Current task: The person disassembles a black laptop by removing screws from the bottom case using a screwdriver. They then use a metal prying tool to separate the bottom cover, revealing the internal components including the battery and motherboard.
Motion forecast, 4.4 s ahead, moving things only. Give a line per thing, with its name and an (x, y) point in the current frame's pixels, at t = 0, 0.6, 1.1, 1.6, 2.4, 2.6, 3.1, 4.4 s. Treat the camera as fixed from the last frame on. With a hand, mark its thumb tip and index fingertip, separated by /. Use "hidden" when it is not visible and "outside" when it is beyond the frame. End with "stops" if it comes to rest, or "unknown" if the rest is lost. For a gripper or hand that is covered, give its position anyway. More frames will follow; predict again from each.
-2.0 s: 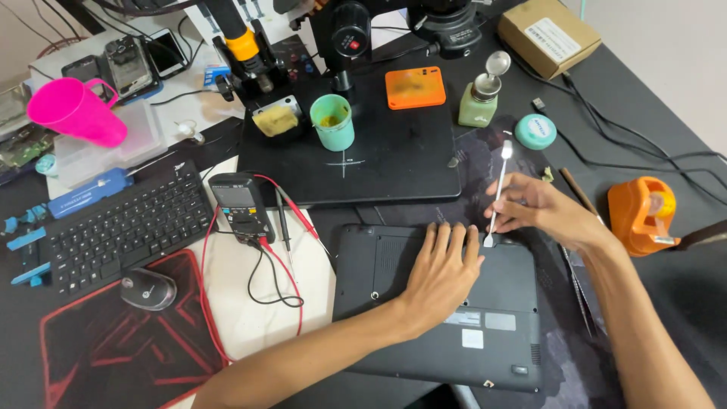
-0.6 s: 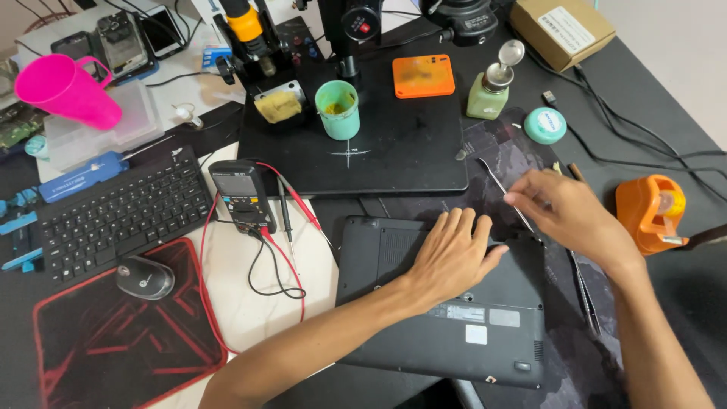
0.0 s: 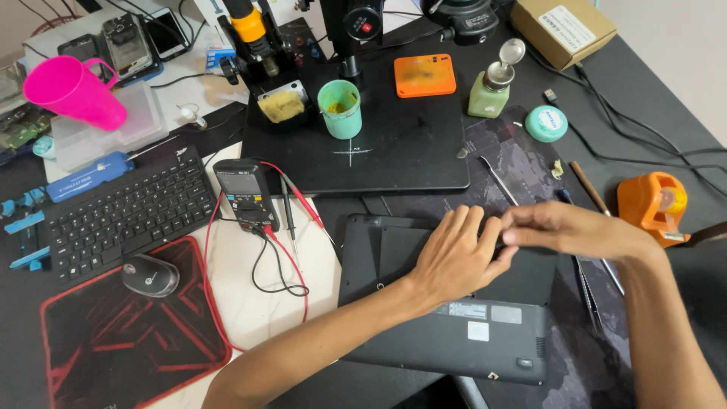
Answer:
black laptop cover panel with silver lining: (466, 265) (481, 260) (504, 237) (574, 238) (715, 374) (671, 357) stops
left hand: (509, 251)/(493, 226) (454, 252)/(441, 225) (454, 237)/(472, 225) (499, 239)/(537, 200) (488, 261)/(504, 232) (487, 261)/(504, 233) (490, 263)/(504, 237) (445, 239)/(469, 211)
right hand: (505, 240)/(496, 246) (528, 238)/(514, 235) (543, 270)/(479, 212) (522, 278)/(538, 204) (662, 367)/(693, 324) outside (699, 299)/(694, 293) (620, 234)/(616, 217)

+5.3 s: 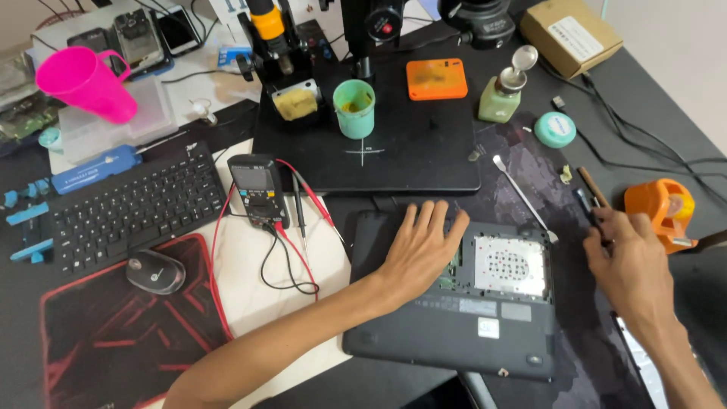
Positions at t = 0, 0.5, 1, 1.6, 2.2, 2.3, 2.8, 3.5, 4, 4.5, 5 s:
dark blue-handled screwdriver: (594, 218) (604, 201) (627, 168) (615, 178) (587, 187) (588, 189) (597, 187) (595, 194) (601, 188) (608, 188) (599, 193)
left hand: (430, 245)/(457, 212) (431, 222)/(447, 200) (433, 221)/(460, 200) (534, 224)/(536, 208) (526, 228)/(533, 213) (524, 227)/(532, 213) (525, 225)/(533, 212) (535, 225)/(534, 214) (533, 220)/(531, 212) stops
right hand: (590, 235)/(597, 213) (593, 208)/(611, 201) (632, 172)/(709, 152) (602, 183)/(667, 157) (601, 166)/(650, 168) (608, 167)/(650, 171) (629, 165)/(672, 165) (614, 177)/(666, 173) (629, 169)/(671, 164) (636, 170)/(671, 158) (621, 178)/(663, 174)

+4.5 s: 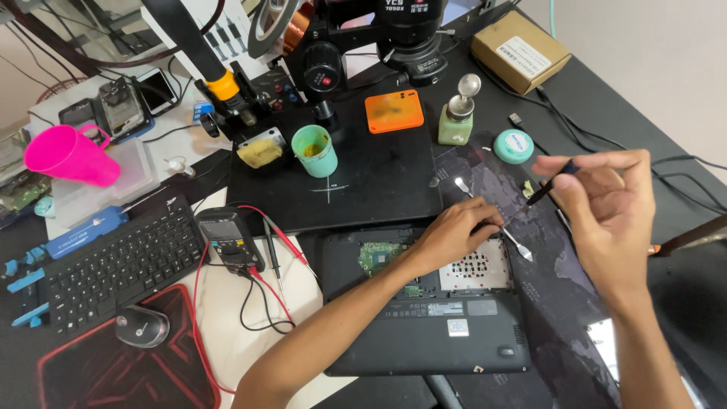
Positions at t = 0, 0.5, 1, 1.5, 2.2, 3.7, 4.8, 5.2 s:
dark blue-handled screwdriver: (536, 197) (532, 202) (530, 195) (525, 196) (530, 189) (516, 188) (586, 172) (597, 168)
left hand: (496, 231)/(497, 223) (493, 228)/(494, 220) (492, 230)/(492, 222) (491, 230)/(492, 221) (491, 231)/(491, 220) (487, 200)/(481, 191) (448, 246)/(464, 216) (455, 236)/(472, 205)
right hand: (561, 177)/(587, 163) (553, 185)/(586, 178) (556, 175)/(582, 163) (548, 181)/(583, 164) (554, 177)/(587, 158) (541, 175)/(581, 152) (638, 162)/(653, 154) (658, 153)/(667, 139)

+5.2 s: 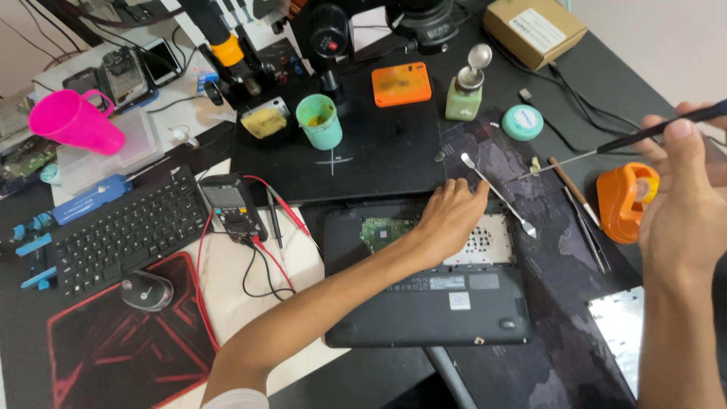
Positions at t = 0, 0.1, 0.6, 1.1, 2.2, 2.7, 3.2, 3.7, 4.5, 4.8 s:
black laptop: (425, 273) (423, 269) (405, 270) (422, 207) (397, 144) (413, 242) (432, 274) (427, 275) (420, 276) (420, 276)
dark blue-handled screwdriver: (613, 145) (616, 140) (673, 166) (616, 189) (520, 209) (537, 199) (516, 184) (497, 185) (373, 151) (344, 145)
left hand: (458, 215)/(479, 183) (461, 209)/(477, 182) (467, 211)/(459, 188) (408, 139)/(398, 127) (304, 107)/(302, 108) (310, 246)/(315, 230) (348, 325)/(331, 362) (343, 321)/(317, 349) (344, 205)/(340, 203) (339, 210)/(340, 201)
right hand: (681, 130)/(692, 116) (682, 132)/(691, 117) (713, 129)/(714, 127) (592, 146)/(579, 144) (497, 234)/(499, 218) (497, 223)/(515, 210) (486, 225)/(501, 201) (470, 221)/(485, 206) (368, 165)/(350, 127) (350, 136)/(372, 90)

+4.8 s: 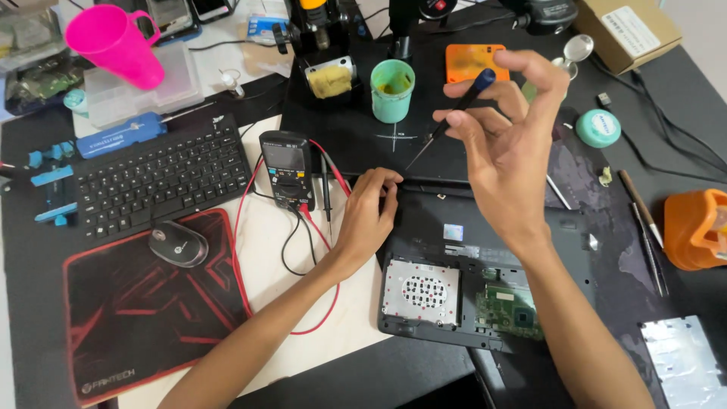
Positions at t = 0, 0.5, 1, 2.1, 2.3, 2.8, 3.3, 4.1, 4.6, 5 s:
dark blue-handled screwdriver: (445, 124) (435, 145) (425, 151) (411, 161) (411, 163) (409, 160) (404, 161) (407, 152) (408, 163) (407, 159)
left hand: (393, 191)/(396, 181) (381, 197)/(390, 182) (392, 200)/(396, 188) (392, 203)/(395, 191) (390, 203)/(393, 191) stops
right hand: (451, 114)/(500, 67) (445, 137)/(482, 112) (434, 146)/(462, 115) (422, 155)/(437, 128) (413, 154)/(432, 128) (415, 148)/(424, 128) (407, 147)/(419, 129) (398, 163)/(416, 142) (414, 153)/(420, 137) (404, 162)/(417, 141)

